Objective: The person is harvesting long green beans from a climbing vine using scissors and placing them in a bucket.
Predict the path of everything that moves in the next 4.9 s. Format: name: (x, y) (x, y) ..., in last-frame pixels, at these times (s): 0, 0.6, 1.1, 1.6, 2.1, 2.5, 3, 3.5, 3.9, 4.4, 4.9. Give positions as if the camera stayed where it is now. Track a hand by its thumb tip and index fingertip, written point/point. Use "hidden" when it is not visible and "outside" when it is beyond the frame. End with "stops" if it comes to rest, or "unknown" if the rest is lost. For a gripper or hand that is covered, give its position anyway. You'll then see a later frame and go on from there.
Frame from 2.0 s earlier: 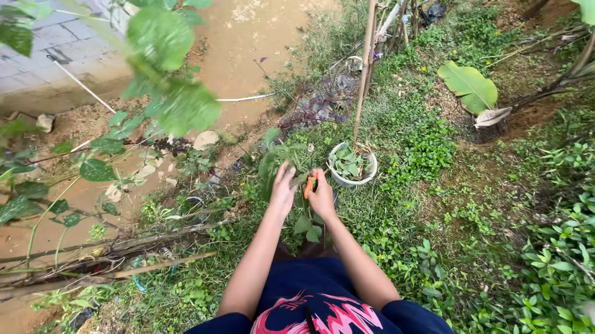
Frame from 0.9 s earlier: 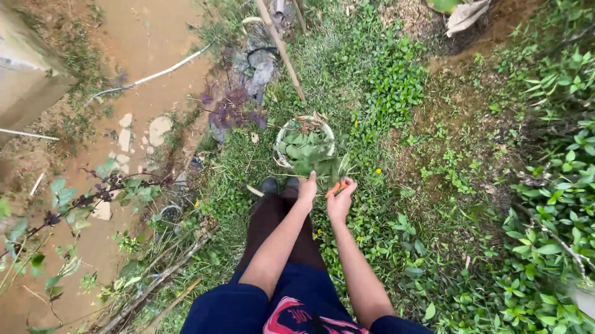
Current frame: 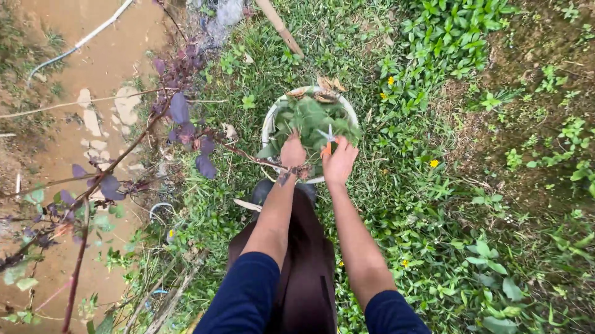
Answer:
orange-handled scissors: (328, 145) (310, 152) (321, 145) (303, 220) (212, 267) outside outside hidden hidden hidden hidden
bunch of green leafy cuttings: (311, 125) (311, 143) (300, 154) (300, 154) (300, 154) (300, 154) hidden hidden hidden hidden hidden
left hand: (299, 147)/(293, 125) (308, 157)/(292, 140) (303, 145)/(289, 138) (277, 207)/(270, 197) (185, 291)/(185, 275) outside outside unknown
right hand: (325, 150)/(338, 137) (311, 160)/(314, 134) (319, 155)/(326, 136) (293, 215)/(294, 215) (206, 284)/(206, 266) outside outside unknown

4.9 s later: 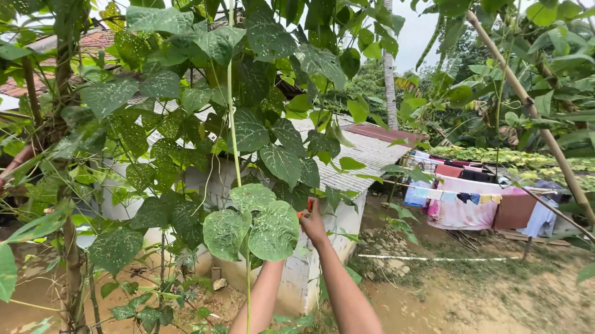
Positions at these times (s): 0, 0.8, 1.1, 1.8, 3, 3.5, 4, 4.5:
orange-handled scissors: (309, 206) (322, 221) (325, 206) (328, 191) (324, 225) (280, 235) (275, 228) (272, 222)
bunch of speckled bean vine leaves: (251, 225) (251, 225) (251, 225) (251, 225) (251, 225) (251, 225) (201, 202) (232, 198)
left hand: (273, 218)/(280, 206) (311, 203)/(306, 195) (312, 204)/(313, 205) (310, 193)/(311, 195) (301, 244)/(302, 247) (254, 293)/(253, 291) (224, 251)/(239, 248) (256, 167)/(266, 158)
right hand: (296, 214)/(305, 200) (315, 227)/(320, 208) (312, 214)/(326, 207) (317, 197)/(324, 192) (310, 236)/(318, 227) (266, 260)/(264, 237) (251, 231)/(265, 216) (252, 226)/(265, 214)

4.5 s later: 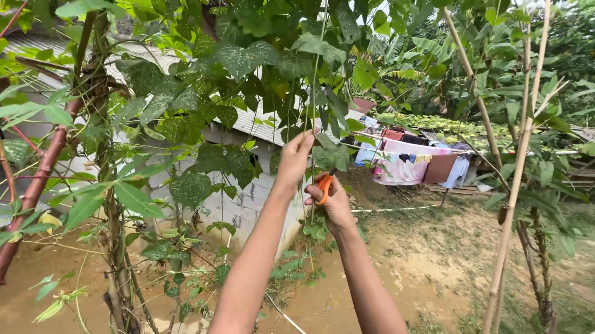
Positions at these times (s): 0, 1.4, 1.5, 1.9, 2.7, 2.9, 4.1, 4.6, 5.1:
orange-handled scissors: (324, 185) (324, 136) (325, 137) (325, 139) (315, 128) (319, 148) (316, 67) (341, 78) (341, 75)
bunch of speckled bean vine leaves: (325, 160) (301, 168) (302, 168) (294, 172) (274, 171) (295, 134) (317, 112) (317, 119) (321, 119)
left hand: (311, 137)/(317, 129) (302, 151)/(305, 145) (301, 151)/(306, 144) (291, 154)/(297, 147) (269, 144)/(278, 143) (295, 106)/(301, 104) (302, 87)/(303, 71) (310, 88)/(313, 85) (317, 88)/(319, 88)
right hand: (310, 187)/(315, 179) (313, 146)/(319, 141) (314, 147)/(321, 142) (311, 150)/(318, 143) (302, 121)/(304, 120) (305, 144)/(307, 144) (296, 73)/(320, 67) (324, 82)/(340, 88) (326, 79)/(340, 93)

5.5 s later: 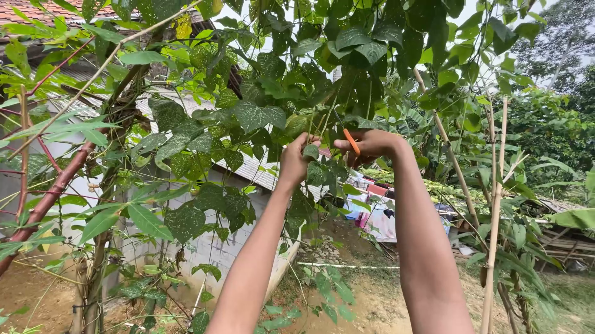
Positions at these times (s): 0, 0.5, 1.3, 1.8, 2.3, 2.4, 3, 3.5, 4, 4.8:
orange-handled scissors: (351, 141) (347, 136) (305, 223) (314, 238) (305, 194) (301, 189) (302, 195) (327, 201) (315, 182) (324, 163)
bunch of speckled bean vine leaves: (324, 171) (328, 172) (263, 284) (248, 293) (269, 235) (273, 224) (282, 185) (288, 186) (287, 188) (290, 199)
left hand: (319, 142)/(318, 141) (326, 143)/(325, 142) (258, 258)/(265, 258) (251, 273)/(259, 270) (270, 215)/(280, 213) (271, 203)/(282, 202) (280, 160)/(285, 157) (283, 165)/(292, 163) (291, 173)/(293, 171) (290, 181)/(294, 181)
right hand: (335, 143)/(348, 157) (332, 140)/(343, 149) (293, 231)/(307, 215) (298, 232)/(305, 227) (295, 192)/(305, 179) (296, 193)/(305, 179) (299, 195)/(306, 180) (313, 202)/(320, 190) (303, 186)/(319, 184) (311, 161)/(316, 153)

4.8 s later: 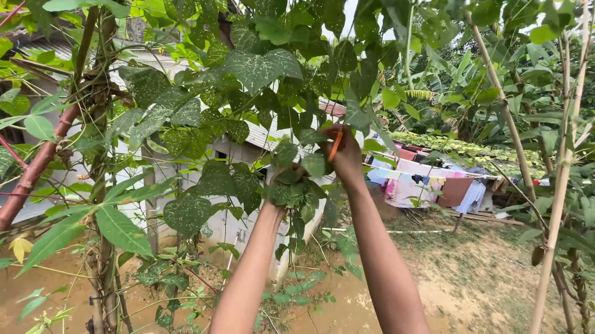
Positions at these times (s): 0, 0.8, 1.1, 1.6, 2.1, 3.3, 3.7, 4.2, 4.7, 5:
orange-handled scissors: (336, 144) (326, 151) (331, 146) (331, 131) (318, 171) (317, 184) (314, 179) (313, 181) (309, 182) (309, 183)
bunch of speckled bean vine leaves: (294, 190) (301, 155) (301, 154) (295, 164) (269, 208) (286, 188) (283, 185) (287, 192) (283, 197) (283, 201)
left hand: (293, 168)/(298, 168) (313, 119)/(313, 115) (313, 122)/(313, 122) (293, 128)/(301, 125) (262, 179)/(269, 176) (298, 161)/(298, 160) (297, 163)/(296, 162) (300, 169)/(295, 168) (296, 173)/(298, 174) (281, 176)/(293, 177)
right hand: (318, 142)/(325, 131) (324, 144)/(328, 135) (326, 151)/(329, 141) (312, 139)/(321, 139) (299, 174)/(308, 162) (317, 194)/(318, 173) (311, 191)/(316, 185) (308, 187)/(307, 184) (303, 186)/(307, 187) (298, 189)/(305, 189)

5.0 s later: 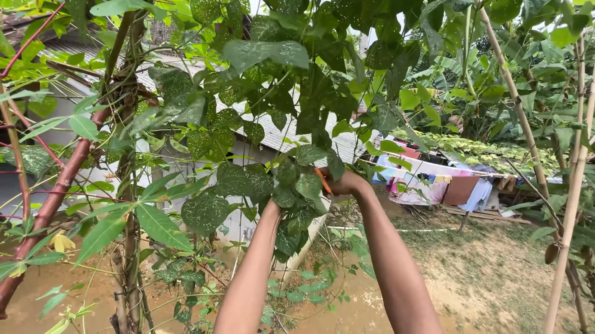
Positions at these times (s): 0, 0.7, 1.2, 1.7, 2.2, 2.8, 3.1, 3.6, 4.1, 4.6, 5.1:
orange-handled scissors: (323, 180) (302, 243) (285, 189) (287, 196) (281, 214) (274, 221) (272, 222) (264, 222) (246, 229) (244, 220) (237, 319)
bunch of speckled bean vine leaves: (296, 198) (262, 294) (248, 286) (260, 250) (255, 243) (241, 249) (238, 252) (230, 262) (218, 271) (201, 288) outside
left hand: (294, 173)/(306, 174) (258, 259)/(269, 262) (248, 248)/(257, 258) (264, 208)/(274, 204) (260, 204)/(265, 199) (251, 212)/(251, 211) (249, 214)/(247, 213) (238, 221)/(243, 220) (227, 230)/(231, 230) (208, 241)/(214, 242) outside
right hand: (312, 186)/(318, 185) (287, 248)/(290, 240) (274, 182)/(292, 169) (277, 196)/(288, 188) (267, 217)/(277, 205) (264, 235)/(275, 229) (260, 236)/(276, 233) (254, 234)/(263, 232) (236, 245)/(243, 243) (228, 221)/(238, 210) (220, 329)/(220, 311)

